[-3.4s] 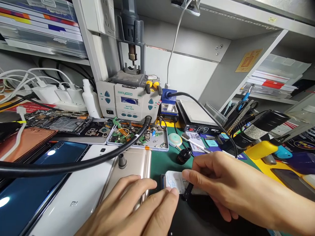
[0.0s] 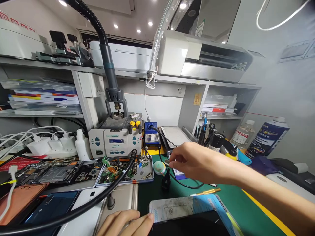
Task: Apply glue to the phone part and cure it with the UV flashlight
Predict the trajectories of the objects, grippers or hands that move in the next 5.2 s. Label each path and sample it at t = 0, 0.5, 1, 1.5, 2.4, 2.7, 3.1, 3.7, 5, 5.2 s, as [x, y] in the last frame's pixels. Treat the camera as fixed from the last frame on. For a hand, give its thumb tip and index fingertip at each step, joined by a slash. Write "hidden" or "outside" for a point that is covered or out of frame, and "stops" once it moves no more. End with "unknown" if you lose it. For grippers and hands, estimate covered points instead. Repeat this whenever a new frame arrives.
black glue brush cap: [168, 168] [168, 174] [169, 175] [170, 171] [167, 173] [166, 174] [167, 173] [167, 173] [166, 176] [166, 177]
right hand: [172, 164]/[177, 172] [169, 171]/[171, 171] [166, 174]/[171, 176] [173, 164]/[174, 169] [170, 170]/[168, 174] [168, 170]/[165, 173] [171, 170]/[166, 173] [171, 171]/[166, 174] [167, 170]/[172, 178] [168, 169]/[177, 178]

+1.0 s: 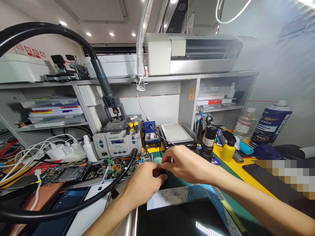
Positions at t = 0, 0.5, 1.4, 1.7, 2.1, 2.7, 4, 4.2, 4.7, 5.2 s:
right hand: [159, 166]/[166, 168] [166, 157]/[168, 162] [164, 163]/[163, 167] [162, 163]/[160, 166] [165, 162]/[161, 166] [165, 164]/[161, 167] [162, 163]/[167, 170] [163, 162]/[171, 169] [161, 164]/[169, 169] [170, 155]/[190, 159]

